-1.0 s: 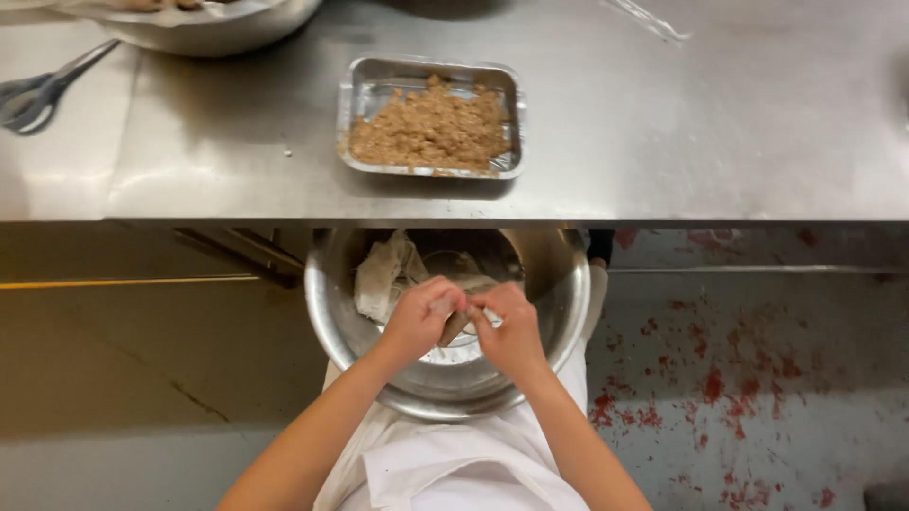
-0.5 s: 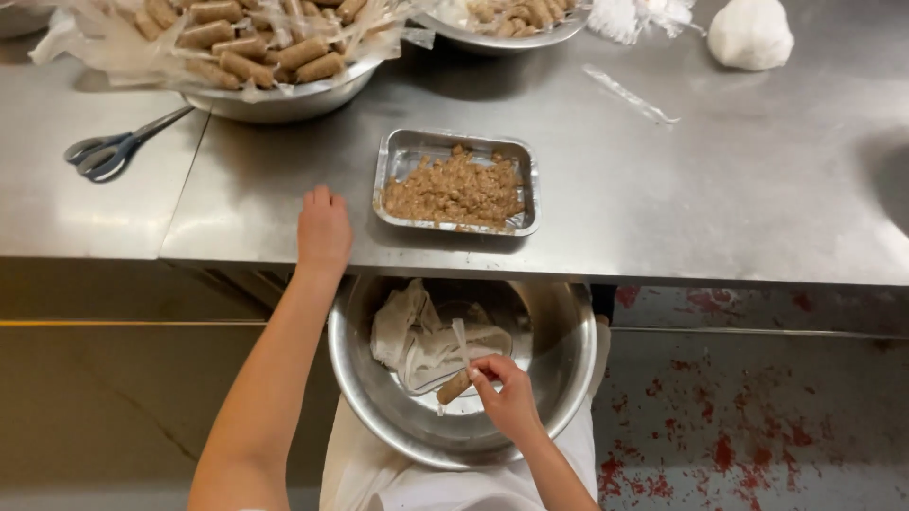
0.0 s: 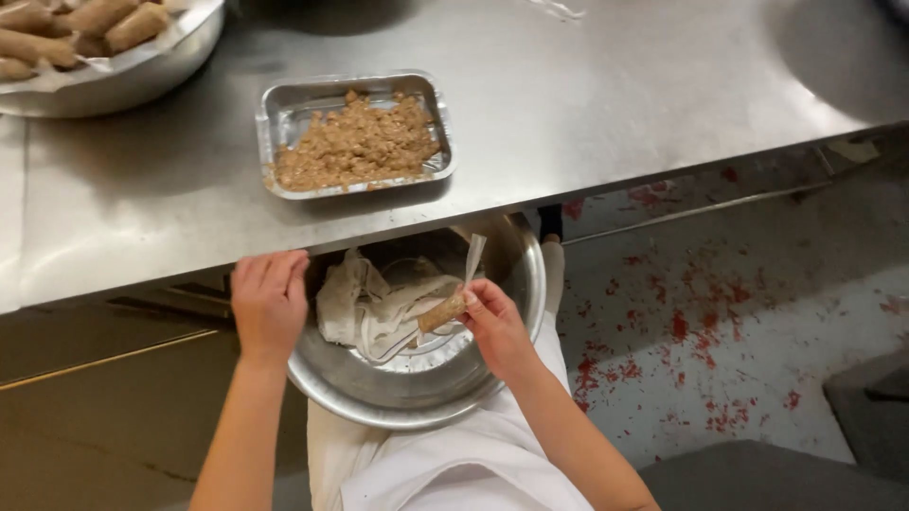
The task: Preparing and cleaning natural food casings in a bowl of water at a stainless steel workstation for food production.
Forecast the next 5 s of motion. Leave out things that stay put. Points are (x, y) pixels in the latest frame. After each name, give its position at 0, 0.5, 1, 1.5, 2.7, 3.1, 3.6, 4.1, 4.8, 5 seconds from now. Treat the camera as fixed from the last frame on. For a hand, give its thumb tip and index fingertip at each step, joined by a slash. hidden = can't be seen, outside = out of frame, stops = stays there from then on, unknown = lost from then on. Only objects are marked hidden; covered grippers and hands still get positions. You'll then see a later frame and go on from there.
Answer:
white striped cloth: (372, 308) (372, 308) (372, 308) (372, 308) (404, 300) (380, 322) (357, 324) stops
brown sausage in clear casing: (442, 314) (448, 336) (455, 333) (445, 357) hidden hidden (132, 52) hidden hidden hidden
brown sausage in clear casing: hidden hidden hidden hidden hidden hidden hidden (398, 301) (423, 347) (442, 345)
left hand: (306, 256)/(304, 257) (432, 312)/(435, 312) (383, 293)/(398, 283) (452, 356)/(449, 356) (457, 342)/(450, 318) (365, 333)/(359, 326) (196, 164)/(105, 90) (407, 296)/(408, 297) (317, 277)/(312, 260) (426, 329)/(437, 300)
right hand: (466, 292)/(464, 291) (455, 315)/(452, 315) (469, 320)/(464, 322) (456, 346)/(453, 337) (460, 332)/(454, 332) (410, 343)/(402, 348) (419, 292)/(426, 295) (400, 288)/(391, 299) (412, 320)/(404, 338) (428, 310)/(418, 325)

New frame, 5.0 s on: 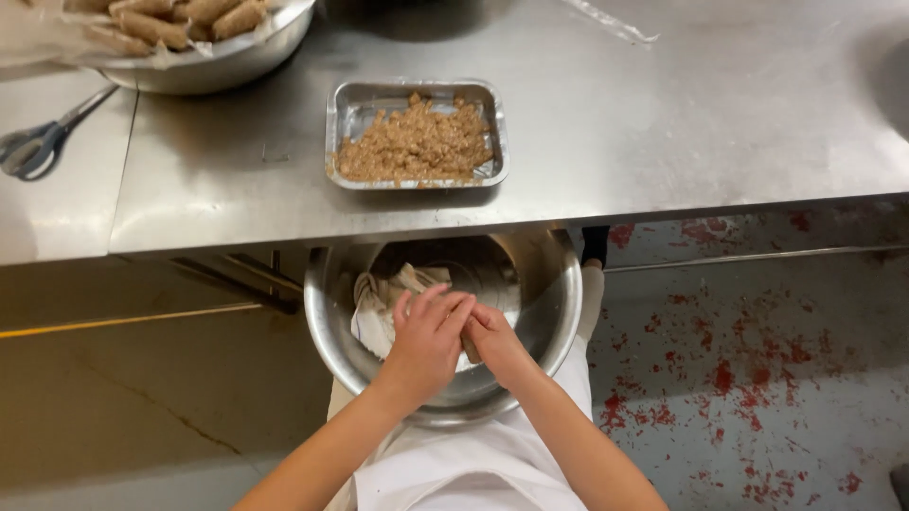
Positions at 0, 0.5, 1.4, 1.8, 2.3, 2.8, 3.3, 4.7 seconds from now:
white striped cloth: (384, 309) (384, 309) (384, 309) (384, 309) (384, 309) (384, 309) (389, 306) (443, 334)
brown sausage in clear casing: (470, 346) (468, 329) (465, 300) (462, 313) (465, 326) (461, 342) (490, 355) hidden
left hand: (457, 328)/(471, 300) (516, 325)/(509, 327) (465, 307)/(472, 323) (472, 299)/(477, 302) (458, 327)/(456, 324) (460, 341)/(463, 339) (434, 340)/(432, 338) (440, 306)/(458, 274)
right hand: (461, 311)/(450, 323) (535, 326)/(548, 345) (485, 290)/(480, 294) (465, 315)/(465, 309) (473, 322)/(474, 310) (470, 336)/(463, 336) (495, 332)/(481, 337) (546, 237)/(549, 215)

